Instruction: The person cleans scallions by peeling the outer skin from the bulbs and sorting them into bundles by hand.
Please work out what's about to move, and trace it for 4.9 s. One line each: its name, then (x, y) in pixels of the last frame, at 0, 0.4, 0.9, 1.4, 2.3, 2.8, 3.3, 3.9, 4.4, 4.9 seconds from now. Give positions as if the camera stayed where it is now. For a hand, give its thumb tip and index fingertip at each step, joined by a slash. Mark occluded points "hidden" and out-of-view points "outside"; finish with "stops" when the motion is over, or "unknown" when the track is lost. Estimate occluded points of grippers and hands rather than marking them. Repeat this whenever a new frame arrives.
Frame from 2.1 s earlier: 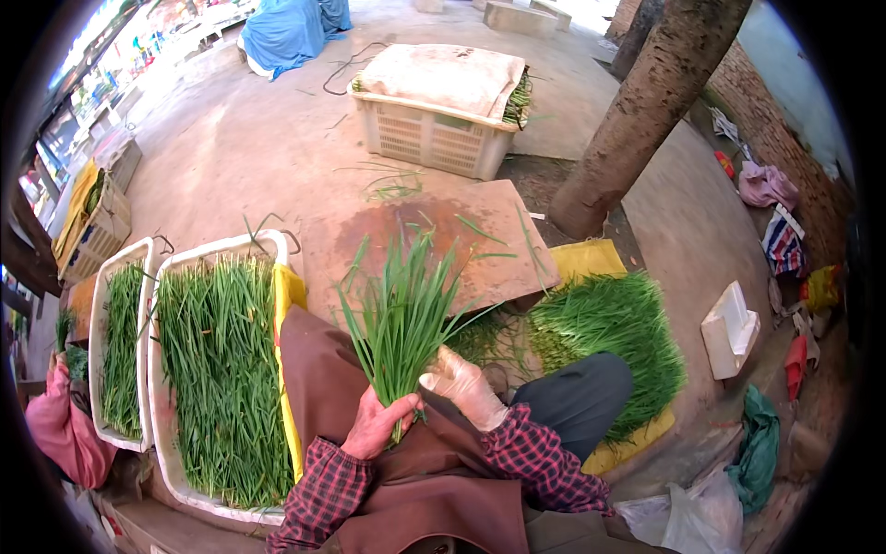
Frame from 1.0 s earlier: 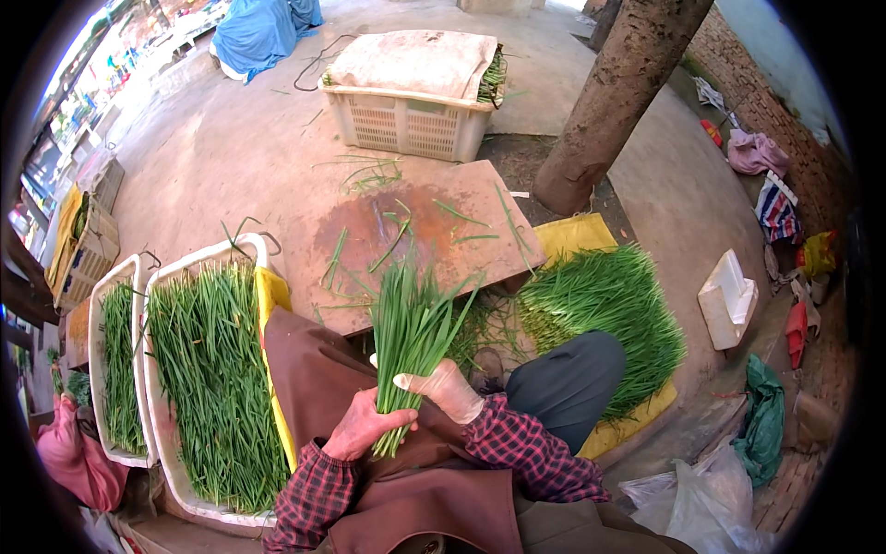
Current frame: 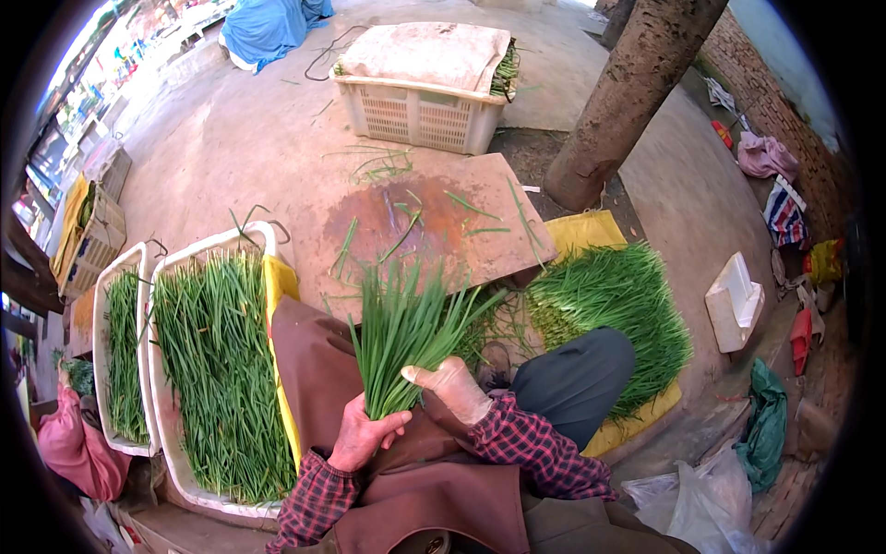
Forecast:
bunch of green scallions: (397, 349) (375, 381) (386, 396) (383, 400) (380, 401) (382, 401) (361, 398) (362, 396) (364, 398) (362, 391)
left hand: (407, 417)/(401, 405) (378, 452)/(377, 441) (383, 467)/(377, 463) (381, 468)/(376, 463) (378, 469)/(372, 462) (378, 471)/(373, 465) (368, 463)/(364, 456) stops
right hand: (407, 372)/(400, 365) (486, 315)/(469, 305) (463, 317)/(462, 299) (455, 296)/(450, 306) (493, 289)/(488, 288) (415, 347)/(427, 350) (463, 304)/(466, 298) (429, 325)/(431, 339) (460, 299)/(452, 310) (407, 374)/(415, 380)

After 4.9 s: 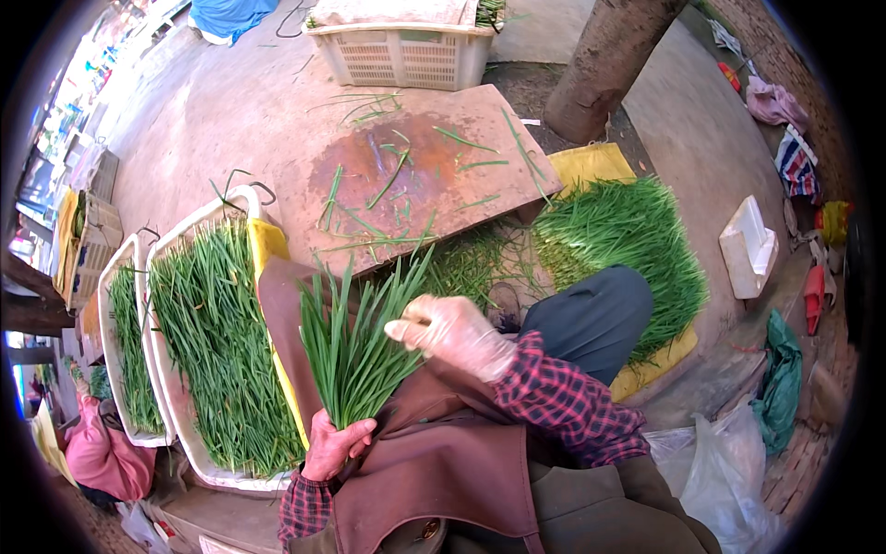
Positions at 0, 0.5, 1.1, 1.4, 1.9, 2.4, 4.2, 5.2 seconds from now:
bunch of green scallions: (357, 349) (353, 356) (348, 355) (345, 350) (364, 312) (452, 214) hidden hidden
left hand: (373, 423)/(367, 418) (361, 432)/(362, 419) (359, 430)/(360, 418) (358, 423)/(356, 414) (379, 386)/(371, 374) (435, 309)/(417, 267) (327, 368)/(327, 354) (220, 410)/(219, 407)
right hand: (398, 328)/(408, 333) (448, 270)/(445, 267) (414, 304)/(413, 315) (472, 243)/(472, 259) (453, 313)/(447, 301) (410, 256)/(410, 244) (593, 296)/(612, 286) (605, 169)/(600, 161)

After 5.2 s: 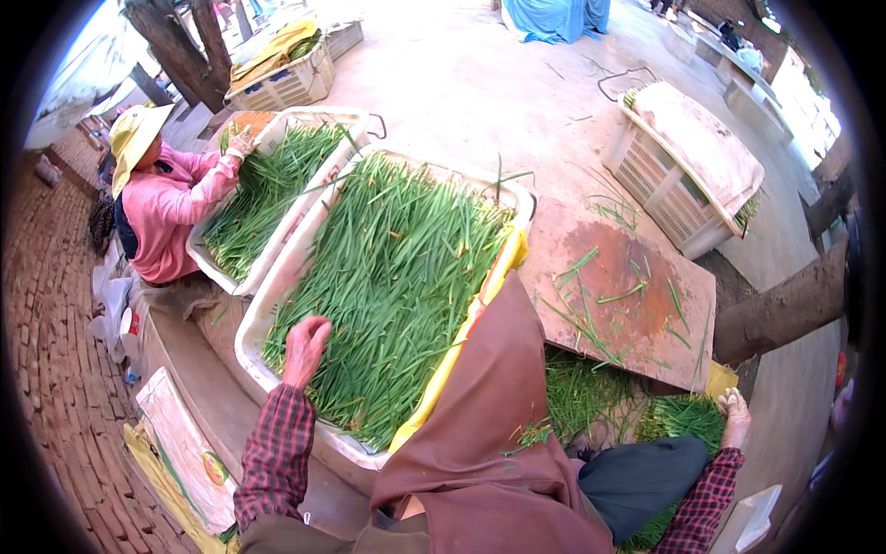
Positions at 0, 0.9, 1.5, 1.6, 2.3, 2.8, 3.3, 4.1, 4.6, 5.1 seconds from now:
large bunch of green scallions: hidden (369, 219) (359, 226) (364, 234) (615, 279) (605, 303) (605, 303) (590, 300) stops
left hand: (327, 326)/(325, 321) (367, 226)/(354, 221) (353, 253)/(345, 234) (351, 256)/(342, 237) (603, 283)/(618, 281) (569, 318)/(571, 285) (593, 355)/(593, 347) (572, 345)/(567, 343) stops
right hand: (733, 399)/(733, 390) (711, 411)/(706, 419) (668, 343)/(657, 342) (633, 311)/(607, 319) (633, 350)/(621, 333) (623, 362)/(609, 360) (595, 360)/(590, 357) (612, 374)/(605, 373) (591, 352)/(585, 359) (609, 363)/(603, 363)

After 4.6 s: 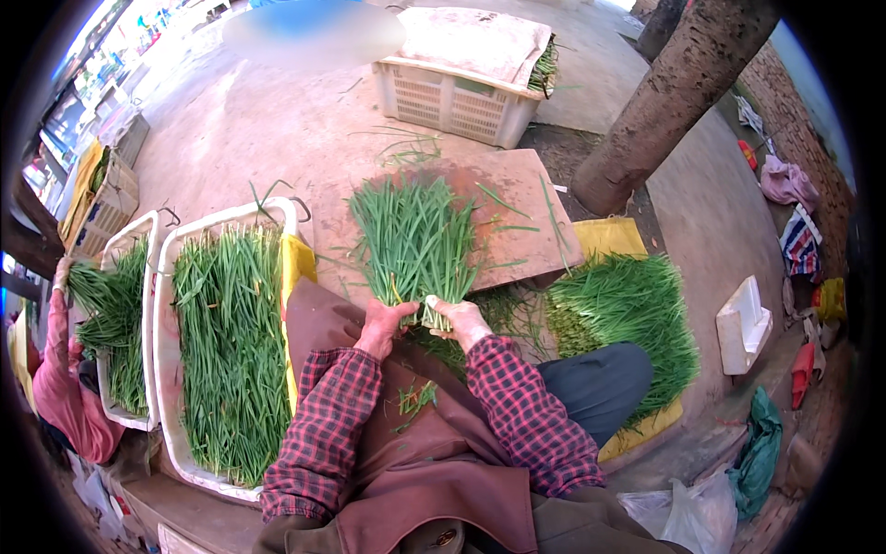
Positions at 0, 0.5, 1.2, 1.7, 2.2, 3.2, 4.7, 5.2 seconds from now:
large bunch of green scallions: (396, 249) (404, 248) (395, 246) (356, 233) (436, 243) (417, 177) (361, 276) (334, 299)
small bunch of green scallions: (446, 260) (466, 258) (506, 226) (512, 223) stops
left hand: (415, 304)/(409, 299) (412, 307)/(407, 301) (402, 298)/(394, 300) (384, 310)/(378, 307) (439, 344)/(419, 321) (448, 222)/(416, 174) (308, 233)/(319, 235) (284, 238)/(306, 246)
right hand: (432, 297)/(434, 305) (458, 296)/(454, 299) (512, 265)/(508, 269) (521, 262)/(544, 255) (449, 270)/(427, 248) (405, 237)/(402, 221) (454, 273)/(445, 269) (459, 301)/(452, 296)

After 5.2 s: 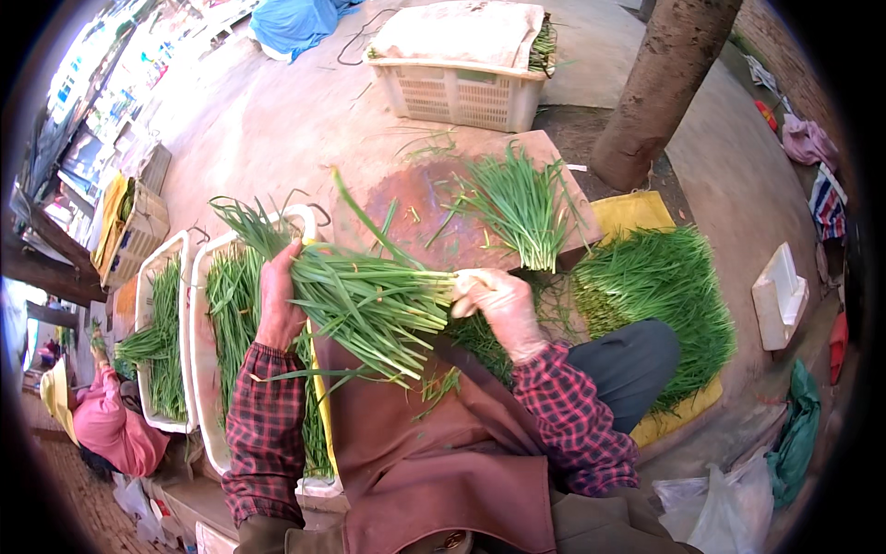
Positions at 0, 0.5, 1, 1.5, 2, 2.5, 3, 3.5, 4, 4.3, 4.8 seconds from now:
large bunch of green scallions: (349, 294) (359, 303) (329, 294) (331, 294) (330, 298) (334, 296) (314, 297) (322, 301) (344, 310) (344, 313) (333, 312)
left hand: (297, 242)/(319, 247) (308, 244)/(328, 251) (272, 250)/(295, 255) (270, 248)/(292, 256) (261, 254)/(285, 262) (268, 256)/(289, 258) (243, 257)/(272, 257) (261, 262)/(285, 263) (279, 263)/(310, 271) (284, 263)/(312, 275) (277, 265)/(303, 274)
right hand: (465, 284)/(458, 280) (426, 297)/(414, 273) (458, 302)/(458, 298) (407, 332)/(410, 310) (453, 330)/(455, 318) (390, 316)/(416, 319) (477, 320)/(484, 314) (467, 309)/(465, 312) (432, 310)/(429, 294) (455, 298)/(444, 286) (505, 305)/(508, 296)

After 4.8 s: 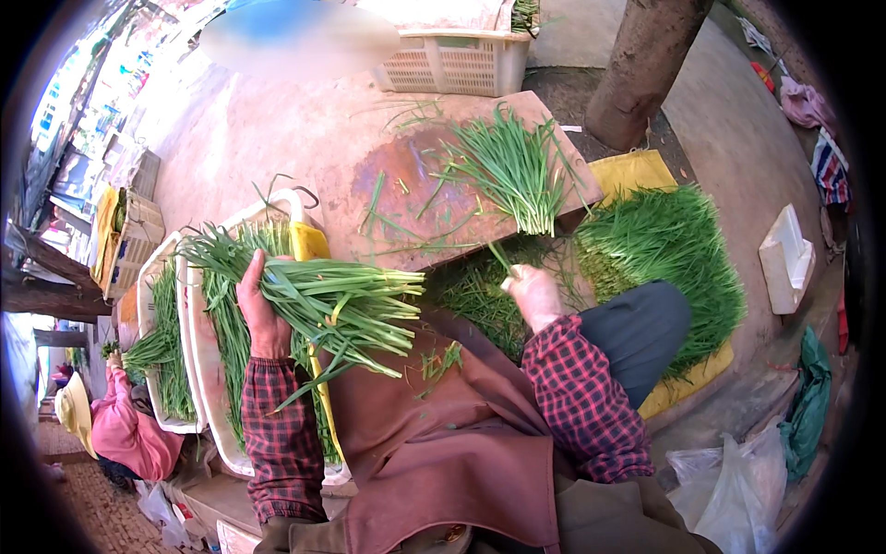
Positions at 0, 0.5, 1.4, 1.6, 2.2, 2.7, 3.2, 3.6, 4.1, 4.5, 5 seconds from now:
large bunch of green scallions: (318, 295) (333, 287) (337, 286) (340, 288) (334, 289) (338, 286) (345, 280) (339, 271) (338, 271) (340, 270) (357, 280)
left hand: (257, 253)/(284, 259) (291, 240)/(313, 246) (290, 239)/(310, 242) (294, 242)/(315, 245) (274, 247)/(288, 252) (285, 241)/(303, 242) (297, 237)/(314, 235) (282, 236)/(299, 232) (278, 238)/(296, 232) (283, 242)/(298, 237) (301, 248)/(313, 248)
right hand: (500, 273)/(503, 263) (377, 294)/(365, 271) (379, 277)/(391, 276) (418, 235)/(402, 247) (430, 285)/(435, 264) (495, 279)/(495, 279) (412, 307)/(384, 285) (488, 271)/(481, 256) (431, 292)/(420, 275) (427, 309)/(424, 286) (423, 277)/(423, 273)

